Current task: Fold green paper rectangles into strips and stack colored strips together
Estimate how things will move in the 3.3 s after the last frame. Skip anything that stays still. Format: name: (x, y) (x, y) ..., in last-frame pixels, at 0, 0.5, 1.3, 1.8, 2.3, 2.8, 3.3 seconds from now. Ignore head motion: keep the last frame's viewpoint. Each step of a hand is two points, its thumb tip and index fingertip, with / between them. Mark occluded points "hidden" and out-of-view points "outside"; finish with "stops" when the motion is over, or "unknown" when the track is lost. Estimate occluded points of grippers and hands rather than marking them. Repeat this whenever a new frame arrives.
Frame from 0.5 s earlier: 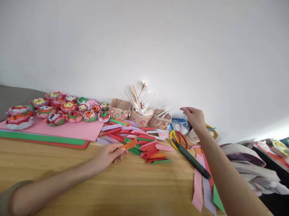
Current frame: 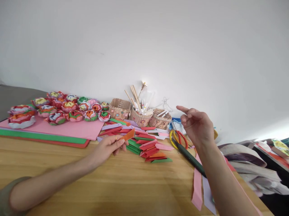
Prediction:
folded orange paper strip stack: (128, 136) (145, 111) (138, 114) (141, 116) (143, 119) (141, 117) (145, 122)
thin white thread: (166, 104) (152, 119) (135, 121) hidden hidden hidden hidden
left hand: (127, 140)/(125, 147) (139, 117)/(143, 126) (135, 118)/(130, 129) (135, 121)/(131, 131) (140, 123)/(136, 131) (137, 122)/(131, 131) (136, 126)/(132, 134)
right hand: (190, 111)/(190, 119) (154, 124)/(153, 121) (136, 122)/(133, 127) (133, 122)/(137, 132) (135, 125)/(135, 118) (133, 123)/(138, 123) (131, 122)/(136, 123)

